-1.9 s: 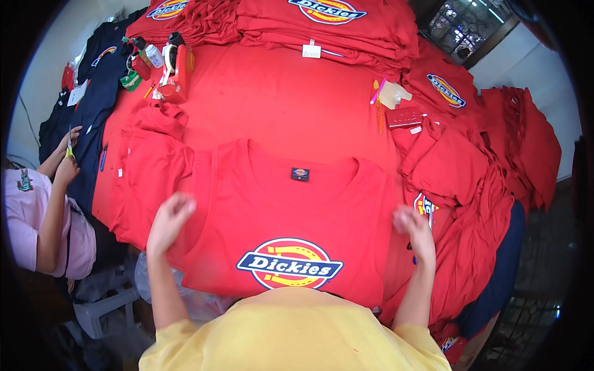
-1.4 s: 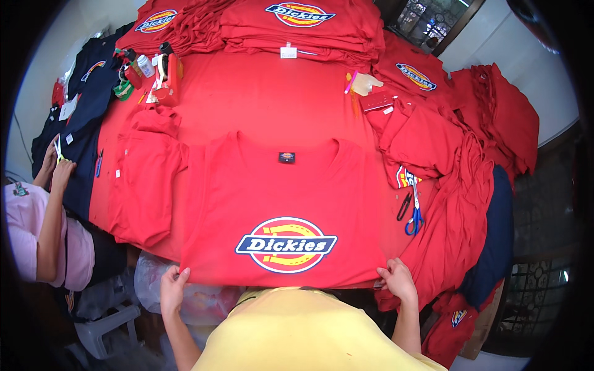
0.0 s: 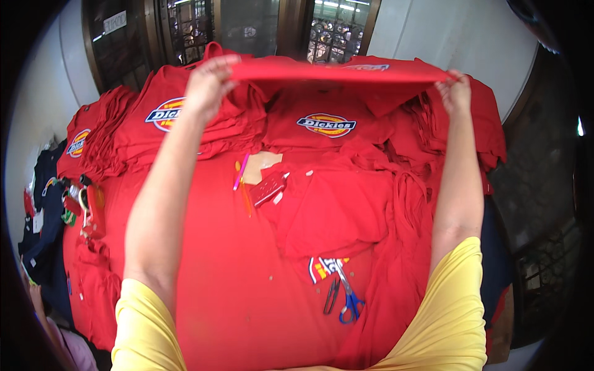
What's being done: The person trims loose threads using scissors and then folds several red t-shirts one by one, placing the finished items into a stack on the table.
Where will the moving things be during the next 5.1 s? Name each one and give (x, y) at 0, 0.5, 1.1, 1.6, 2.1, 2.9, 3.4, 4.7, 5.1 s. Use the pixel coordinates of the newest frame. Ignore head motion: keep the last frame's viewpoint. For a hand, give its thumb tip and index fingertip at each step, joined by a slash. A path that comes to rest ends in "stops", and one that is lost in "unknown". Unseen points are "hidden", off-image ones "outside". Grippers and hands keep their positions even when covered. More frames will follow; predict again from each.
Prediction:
red Dickies sleeveless shirt: (339, 74) (327, 119) stops
red Dickies sleeveless shirt: hidden hidden hidden (221, 359) (208, 362) outside outside (238, 326) (241, 325)
left hand: (229, 69)/(236, 57) (238, 191)/(242, 174) (235, 361)/(240, 351) (159, 358)/(157, 350) (197, 368)/(205, 361) outside outside (155, 267)/(154, 266) (165, 264)/(159, 264)
right hand: (449, 80)/(450, 69) (435, 139)/(430, 136) (424, 310)/(426, 310) outside/(248, 367) outside/(215, 365) outside outside (252, 244)/(261, 248) (259, 234)/(270, 236)

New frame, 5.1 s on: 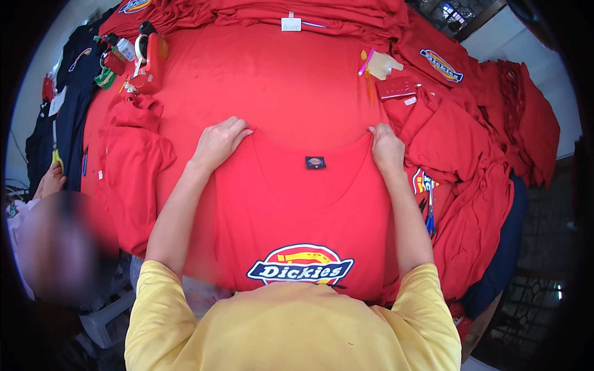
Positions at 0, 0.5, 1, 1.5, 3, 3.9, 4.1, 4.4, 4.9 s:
left hand: (250, 131)/(241, 129) (249, 132)/(241, 133) (261, 127)/(251, 123) (252, 170)/(250, 149) (229, 202)/(227, 184) (249, 205)/(250, 181) (255, 160)/(255, 137) (286, 197)/(280, 187) (311, 234)/(300, 226)
right hand: (371, 128)/(379, 134) (371, 146)/(370, 151) (357, 135)/(371, 138) (352, 181)/(359, 159) (371, 221)/(370, 205) (332, 248)/(336, 228) (317, 245)/(311, 228) (371, 171)/(373, 160) (367, 162)/(373, 157)

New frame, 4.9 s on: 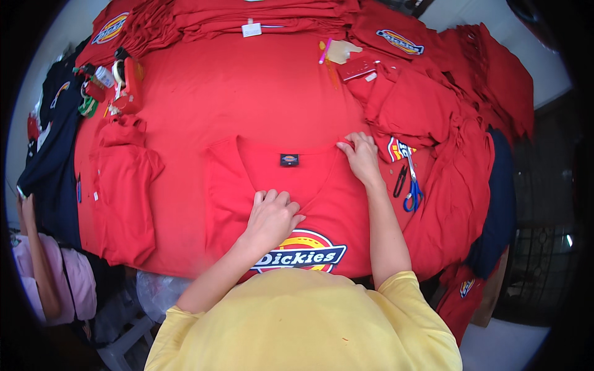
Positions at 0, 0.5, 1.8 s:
red Dickies sleeveless shirt: (292, 213) (298, 220) (284, 226)
left hand: (300, 217)/(288, 212) (271, 255)/(263, 253) (218, 146)/(209, 144)
right hand: (341, 142)/(348, 137) (347, 129)/(353, 136) (314, 167)/(317, 160)

